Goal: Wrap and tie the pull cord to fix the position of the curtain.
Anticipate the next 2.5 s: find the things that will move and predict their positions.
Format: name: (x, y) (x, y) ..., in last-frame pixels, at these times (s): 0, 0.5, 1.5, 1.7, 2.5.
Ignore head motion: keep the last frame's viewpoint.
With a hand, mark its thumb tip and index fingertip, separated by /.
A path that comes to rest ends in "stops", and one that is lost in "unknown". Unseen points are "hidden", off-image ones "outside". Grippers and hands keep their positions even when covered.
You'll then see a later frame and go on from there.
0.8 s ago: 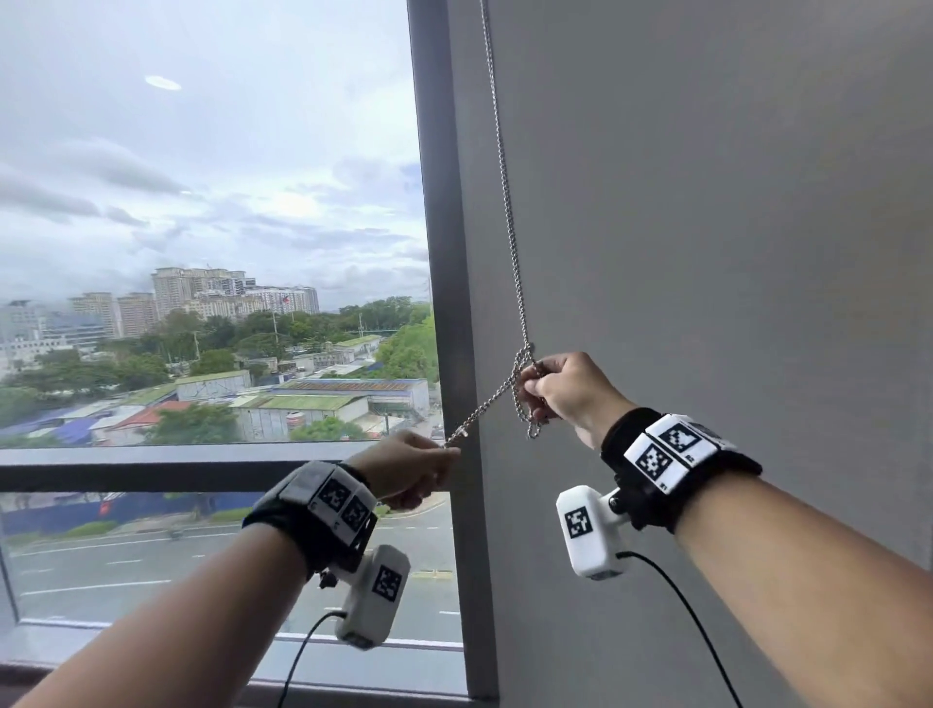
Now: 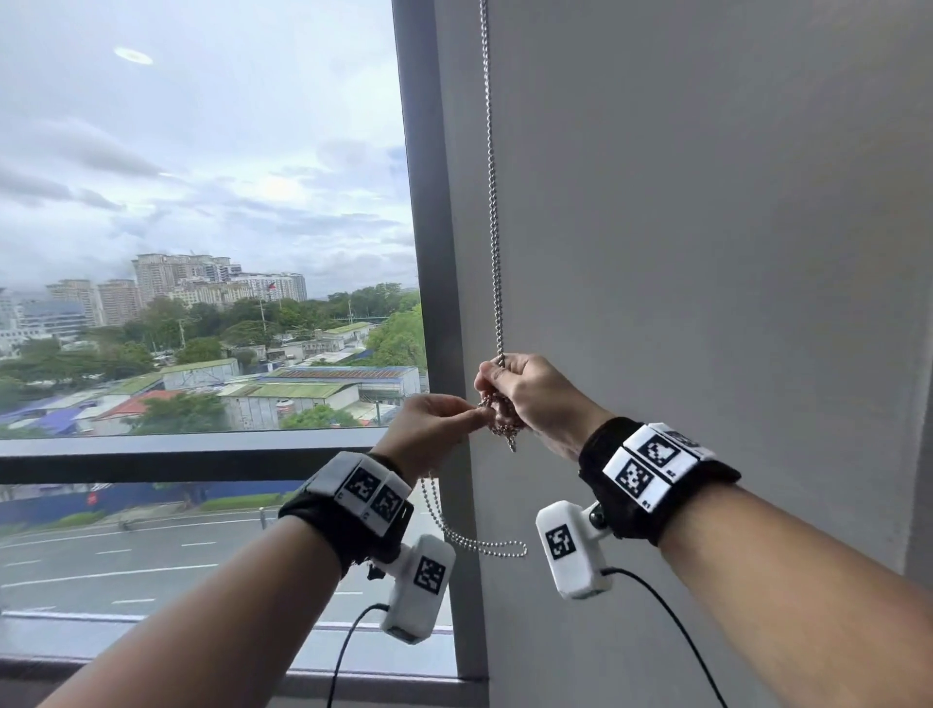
silver beaded pull cord: (499, 406) (496, 393) (458, 397) (470, 397) (488, 399)
left hand: (492, 409)/(488, 426) (481, 416)/(481, 439) (465, 415)/(490, 429) (470, 410)/(499, 434) (491, 473)/(510, 487)
right hand: (481, 363)/(480, 389) (493, 391)/(484, 373) (471, 408)/(465, 405) (473, 425)/(464, 409) (484, 446)/(487, 448)

